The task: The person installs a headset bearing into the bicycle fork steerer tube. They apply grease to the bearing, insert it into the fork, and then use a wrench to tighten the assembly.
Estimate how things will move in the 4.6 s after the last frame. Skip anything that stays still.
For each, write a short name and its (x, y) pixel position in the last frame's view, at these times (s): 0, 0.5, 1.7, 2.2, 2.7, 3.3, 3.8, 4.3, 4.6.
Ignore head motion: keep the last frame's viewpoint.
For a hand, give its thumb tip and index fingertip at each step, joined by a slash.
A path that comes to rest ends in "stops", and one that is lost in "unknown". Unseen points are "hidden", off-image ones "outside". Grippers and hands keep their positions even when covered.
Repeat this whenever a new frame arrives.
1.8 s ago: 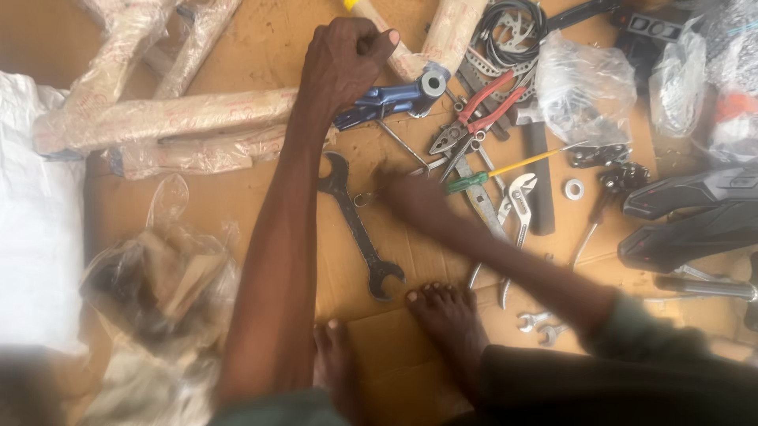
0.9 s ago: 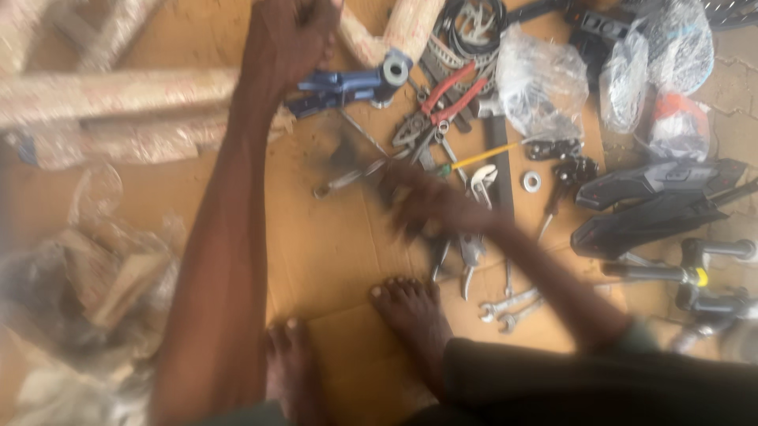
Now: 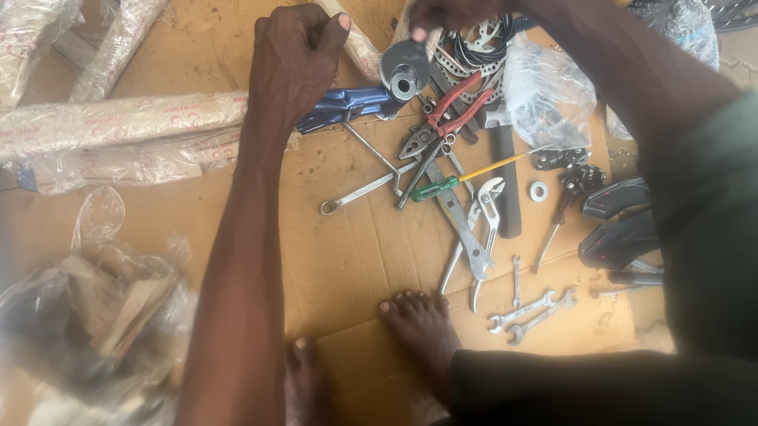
large black open-ended wrench: (416, 39) (342, 164) (351, 23) (419, 157) (346, 227) stops
silver threaded bearing cup: (404, 85) (399, 84) (386, 91) (389, 89) (389, 89) (394, 84) (389, 88) (394, 82) (387, 83)
left hand: (345, 12)/(326, 54) (348, 3)/(320, 59) outside (517, 133)/(516, 114) (333, 95)/(331, 84) (305, 58)/(286, 70) (302, 60)/(287, 59) (298, 52)/(287, 56) (293, 50)/(286, 56)
right hand: (402, 324)/(392, 303) (379, 132)/(370, 138) (407, 61)/(408, 50) (531, 113)/(525, 104) (397, 143)/(389, 104) (385, 102)/(412, 83) (380, 93)/(400, 72) (396, 101)/(415, 85) (388, 102)/(394, 82)

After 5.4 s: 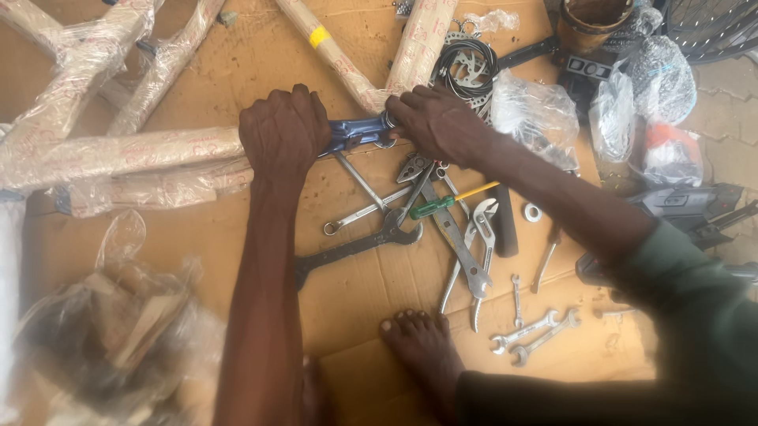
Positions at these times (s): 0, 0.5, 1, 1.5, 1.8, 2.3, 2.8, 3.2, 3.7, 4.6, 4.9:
right hand: (383, 132)/(398, 109) (384, 131)/(409, 113) (391, 131)/(408, 117) (380, 116)/(404, 103) (390, 126)/(414, 109) (380, 128)/(407, 108) (387, 117)/(411, 105) (393, 128)/(416, 112) (380, 128)/(399, 99) (383, 128)/(404, 109) (383, 128)/(400, 109)

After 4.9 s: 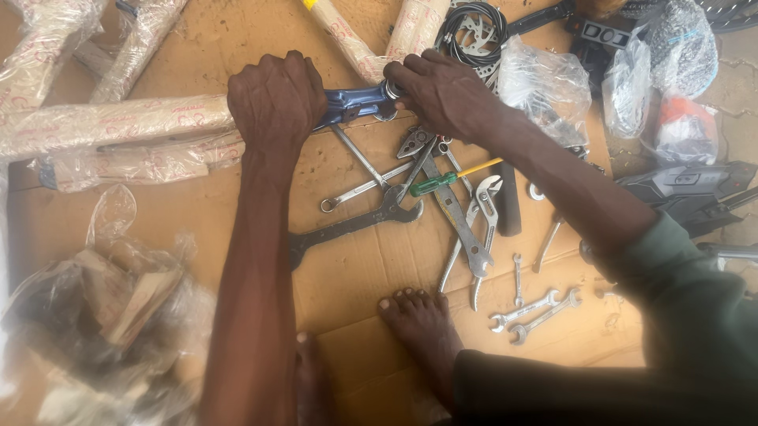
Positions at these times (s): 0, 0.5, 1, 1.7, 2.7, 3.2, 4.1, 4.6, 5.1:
silver threaded bearing cup: (392, 88) (393, 81) (393, 87) (395, 81) (333, 112) (331, 117) hidden hidden (323, 170)
brown grease tub: (602, 7) (602, 7) (602, 7) (602, 7) outside (599, 1) (412, 93) (352, 96) (361, 120)
left hand: (292, 56)/(293, 77) (290, 58)/(292, 79) (291, 56)/(293, 78) (290, 58)/(294, 79) (341, 112)/(339, 92) (349, 113)/(340, 92) (283, 90)/(340, 82) (267, 85)/(334, 72) (286, 72)/(338, 83)
right hand: (384, 100)/(402, 81) (383, 103)/(415, 83) (382, 95)/(408, 78) (393, 106)/(416, 83) (572, 10)/outside (567, 5)/outside (411, 200)/(473, 15) (398, 222)/(428, 72) (396, 190)/(376, 116)

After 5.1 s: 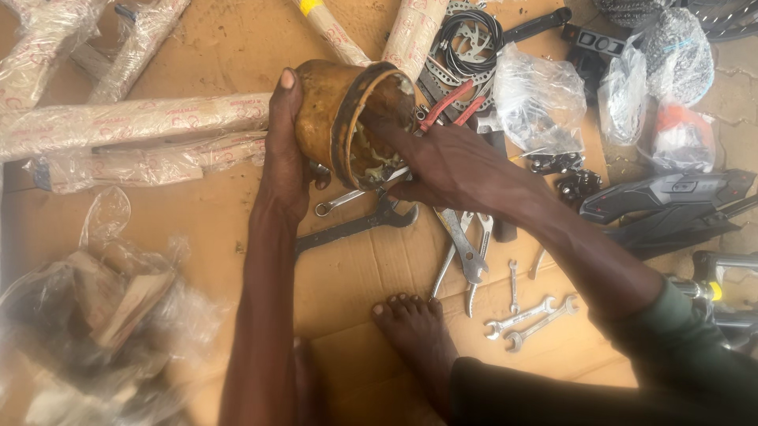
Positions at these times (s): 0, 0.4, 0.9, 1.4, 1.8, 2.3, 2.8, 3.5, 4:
silver threaded bearing cup: (320, 174) (319, 179) (309, 175) (314, 167) (340, 173) (334, 133) (343, 129) (371, 112) (362, 117)
brown grease tub: (353, 123) (355, 130) (337, 119) (326, 103) (372, 117) (437, 66) outside stops
left hand: (283, 76)/(335, 89) (291, 78)/(336, 93) (268, 72)/(321, 92) (247, 76)/(312, 82) (296, 86)/(350, 93) (340, 148)/(323, 114) (333, 132)/(339, 104) (347, 92)/(383, 101) (335, 90)/(375, 106)
right hand: (393, 195)/(373, 121) (388, 193)/(370, 143) (385, 201)/(372, 151) (403, 184)/(419, 64) (378, 196)/(444, 57) unknown

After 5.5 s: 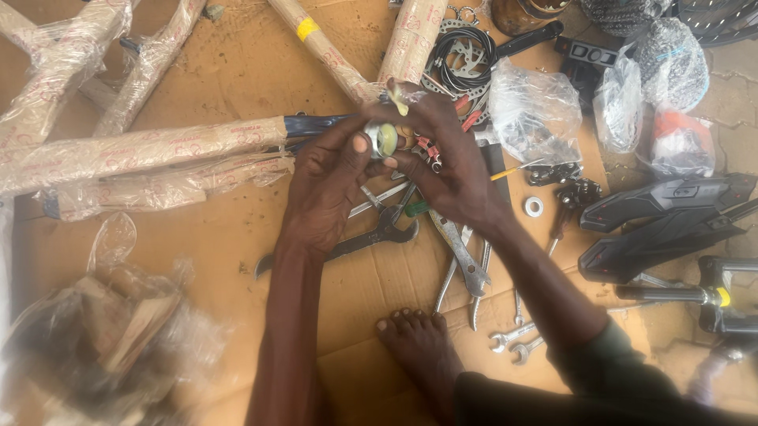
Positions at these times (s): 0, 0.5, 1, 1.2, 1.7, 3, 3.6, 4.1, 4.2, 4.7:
silver threaded bearing cup: (380, 140) (356, 130) (354, 114) (339, 111) (329, 112) (350, 130) (370, 132) (377, 145) (376, 148) (383, 169)
left hand: (363, 136)/(381, 114) (347, 138)/(358, 108) (355, 116)/(348, 104) (337, 107)/(337, 99) (335, 106)/(330, 105) (362, 158)/(334, 119) (374, 150)/(358, 105) (383, 161)/(356, 97) (382, 168)/(359, 101) (385, 186)/(372, 122)
right hand: (387, 162)/(396, 95) (382, 195)/(374, 150) (401, 157)/(369, 121) (421, 153)/(375, 129) (402, 157)/(355, 144) (394, 190)/(358, 131) (430, 160)/(421, 117) (434, 155)/(380, 154) (433, 153)/(378, 158) (419, 172)/(388, 171)

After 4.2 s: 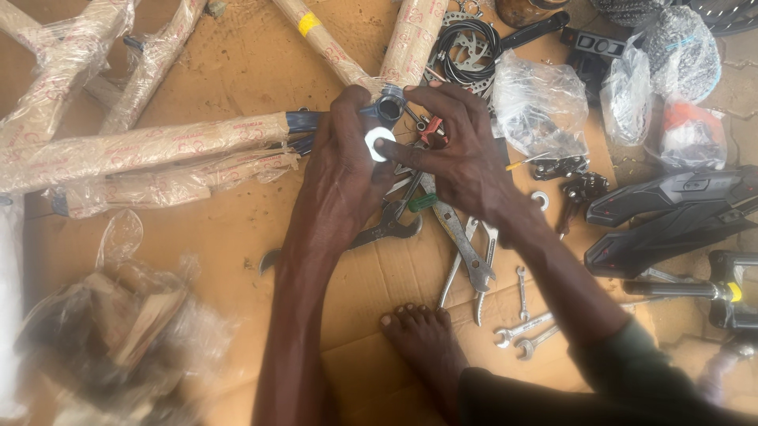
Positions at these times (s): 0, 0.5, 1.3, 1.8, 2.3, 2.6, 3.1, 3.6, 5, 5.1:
silver threaded bearing cup: (379, 143) (386, 164) (364, 122) (390, 162) (351, 173) (372, 181) (382, 191) (340, 146) (355, 119) (353, 120)
small plastic packet of ball bearings: hidden hidden hidden outside outside outside (405, 1) (406, 14) (358, 189) (356, 189)
left hand: (386, 163)/(362, 96) (389, 181)/(376, 117) (360, 136)/(355, 106) (371, 159)/(377, 149) (327, 142)/(366, 146) (367, 178)/(374, 152) (378, 191)/(385, 172) (321, 153)/(342, 133) (318, 119)/(366, 96) (317, 118)/(365, 95)
right hand: (437, 148)/(382, 154) (423, 167)/(392, 166) (399, 180)/(383, 136) (385, 182)/(411, 116) (398, 103)/(393, 73) outside (413, 7)/outside (444, 65)/(441, 61) (385, 191)/(377, 147) (389, 193)/(376, 147)

